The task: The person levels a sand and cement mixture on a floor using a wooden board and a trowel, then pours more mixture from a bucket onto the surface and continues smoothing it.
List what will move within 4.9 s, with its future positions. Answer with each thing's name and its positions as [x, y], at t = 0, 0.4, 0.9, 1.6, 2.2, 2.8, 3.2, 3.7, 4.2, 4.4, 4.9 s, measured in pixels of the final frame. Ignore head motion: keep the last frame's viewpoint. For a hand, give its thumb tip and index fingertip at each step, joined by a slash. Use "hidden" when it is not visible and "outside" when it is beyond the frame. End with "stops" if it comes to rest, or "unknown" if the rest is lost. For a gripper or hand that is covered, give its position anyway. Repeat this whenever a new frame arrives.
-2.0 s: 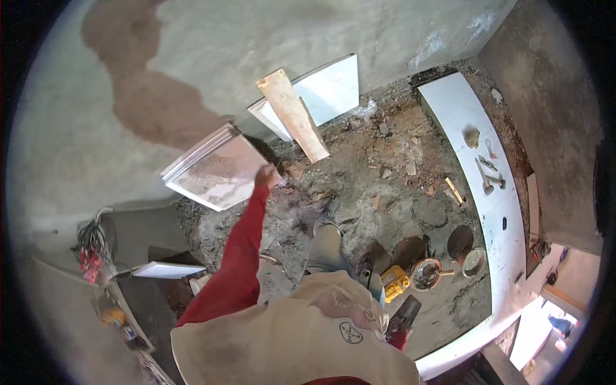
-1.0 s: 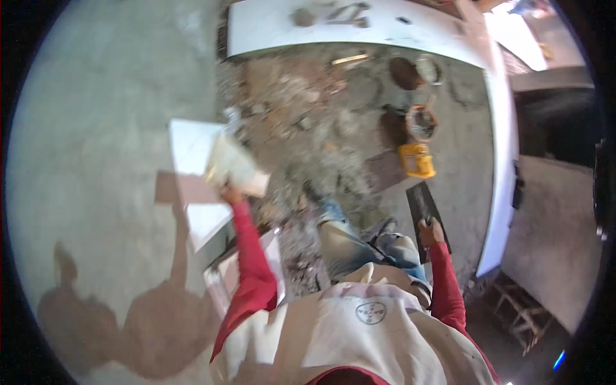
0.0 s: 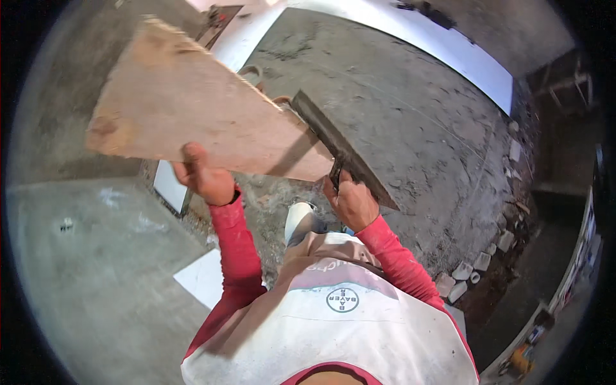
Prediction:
wooden board: [197, 116] [209, 73] [241, 25] [321, 34] [299, 18] [290, 5] [290, 24] [275, 25] [273, 41] [271, 43] [282, 37]
metal trowel: [345, 152] [380, 168] [410, 217] [443, 68] [407, 23] [375, 15] [363, 12] stops
left hand: [188, 147]/[171, 131] [102, 60]/[109, 50] [255, 18]/[252, 23] [310, 65]/[304, 64] [297, 37]/[292, 39] [290, 14]/[286, 17] [291, 33]/[289, 35] [282, 36]/[279, 38] [286, 49]/[281, 53] [284, 51]/[278, 55] [289, 46]/[284, 51]
right hand: [325, 184]/[340, 181] [366, 177]/[374, 180] [403, 222]/[405, 229] [439, 80]/[443, 83] [406, 25]/[417, 30] [379, 19]/[385, 20] [365, 15]/[365, 13] [350, 16]/[349, 17] [354, 17]/[349, 17] [349, 16]/[348, 15] [345, 17]/[350, 20]

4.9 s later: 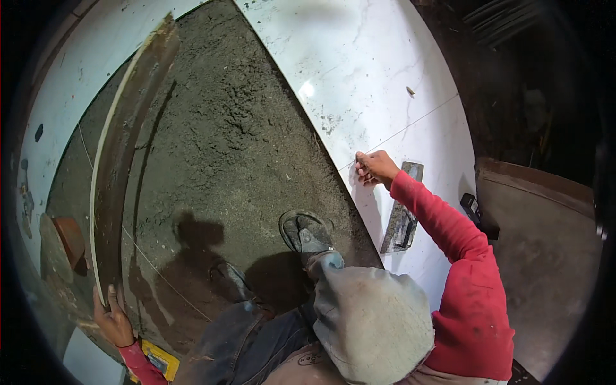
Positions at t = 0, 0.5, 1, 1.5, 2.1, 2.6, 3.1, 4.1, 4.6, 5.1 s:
wooden board: [117, 149] [139, 149] [125, 154] [110, 154] [160, 167] [255, 91] [264, 62] [274, 69] stops
left hand: [107, 289]/[99, 282] [112, 282]/[104, 276] [107, 285]/[100, 275] [103, 285]/[96, 274] [187, 198]/[190, 175] [211, 219]/[201, 204] [240, 237]/[217, 231] [349, 167]/[347, 160] [359, 147]/[356, 140] [129, 338]/[128, 336]
right hand: [354, 151]/[357, 169] [365, 155]/[361, 164] [367, 155]/[361, 167] [369, 167]/[365, 179] [326, 127]/[313, 116] [353, 90]/[353, 87] [360, 93]/[363, 83] [360, 151]/[360, 163] [373, 133]/[374, 150] [403, 313]/[398, 318]

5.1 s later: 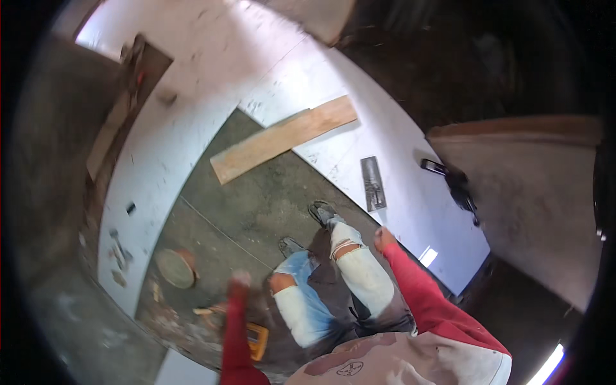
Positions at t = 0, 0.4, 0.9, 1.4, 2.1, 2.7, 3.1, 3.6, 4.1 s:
left hand: [247, 279]/[247, 278] [288, 284]/[270, 284] [293, 234]/[292, 230] [438, 14]/[428, 18] [480, 16]/[476, 20] [485, 26]/[481, 27] [476, 20]/[472, 20] [478, 15]/[474, 14] [487, 16]/[484, 15]
right hand: [376, 236]/[377, 241] [397, 311]/[396, 310] [477, 181]/[474, 183] [465, 168]/[463, 171] [502, 109]/[500, 111] [508, 67]/[508, 69] [501, 71]/[501, 74] [502, 66]/[503, 72] [504, 47]/[504, 52]

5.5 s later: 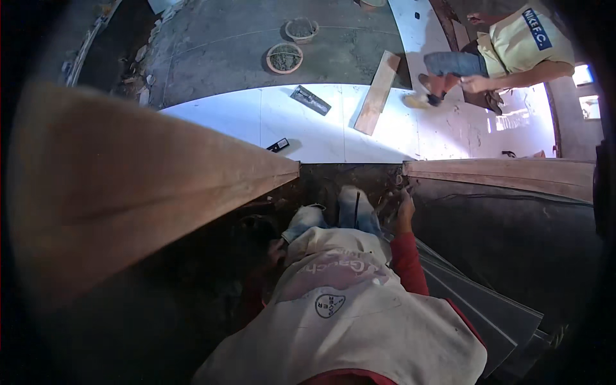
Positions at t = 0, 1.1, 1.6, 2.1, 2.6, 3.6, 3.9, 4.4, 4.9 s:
metal pincers: [397, 197] [353, 95] [342, 100] [343, 97] [346, 102] [343, 100] [344, 102] [344, 103] [357, 90]
left hand: [283, 248]/[287, 243] [346, 184]/[331, 182] [310, 177]/[302, 178] [304, 126]/[301, 129] [303, 135]/[299, 141] [298, 132]/[298, 135] [295, 131]/[295, 135] [290, 144]/[290, 148] [299, 114]/[299, 118]
right hand: [405, 192]/[399, 191] [354, 89]/[350, 92] [342, 97]/[339, 100] [344, 94]/[340, 97] [343, 98]/[342, 100] [343, 98]/[342, 99] [342, 101]/[341, 101] [344, 104]/[342, 106] [358, 87]/[355, 91]

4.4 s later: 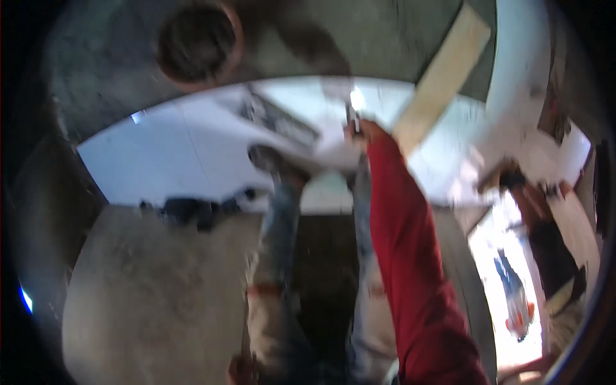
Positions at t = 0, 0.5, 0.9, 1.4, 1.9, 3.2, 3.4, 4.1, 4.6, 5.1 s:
metal pincers: [352, 119] [399, 201] [410, 329] [355, 334] [371, 247] [381, 125] [382, 124] [298, 170] [347, 127] [357, 127]
left hand: [251, 359]/[252, 356] [249, 324]/[250, 319] [238, 325]/[240, 314] [147, 257]/[146, 242] unknown
right hand: [350, 122]/[346, 125] [392, 176]/[383, 169] [410, 308]/[410, 303] [329, 310]/[330, 306] [323, 222]/[317, 227] [344, 129]/[335, 136] [343, 124]/[334, 131] [273, 171]/[262, 184] [316, 133]/[305, 141] [323, 129]/[314, 134]

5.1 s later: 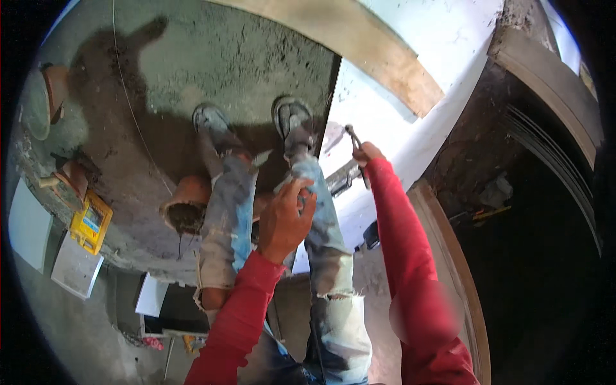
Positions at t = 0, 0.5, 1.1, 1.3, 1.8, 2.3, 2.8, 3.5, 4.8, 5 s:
wooden board: [346, 34] [346, 34] [346, 34] [346, 34] [326, 4] [435, 111] [396, 120] stops
metal pincers: [358, 152] [373, 159] [396, 132] [401, 124] [411, 117] [411, 117] hidden hidden hidden hidden
orange mortar bucket with wire handle: [258, 219] [258, 219] [258, 219] [258, 219] [263, 223] [268, 226] [272, 229] [310, 245] [162, 240] [161, 279]
left hand: [313, 197]/[309, 184] [317, 194]/[313, 181] [313, 190]/[308, 177] [314, 191]/[310, 178] [302, 196]/[298, 180] [299, 187]/[294, 174] [279, 199]/[275, 186] [151, 210]/[153, 197] [105, 323]/[101, 289] [160, 335]/[151, 314]
right hand: [354, 152]/[356, 155] [365, 163]/[368, 169] [389, 138]/[395, 144] [385, 124]/[399, 121] [346, 32]/[350, 17] [423, 123]/[428, 117] [301, 230]/[309, 225] [305, 274]/[303, 277] [236, 278]/[239, 259] [201, 322]/[192, 314]

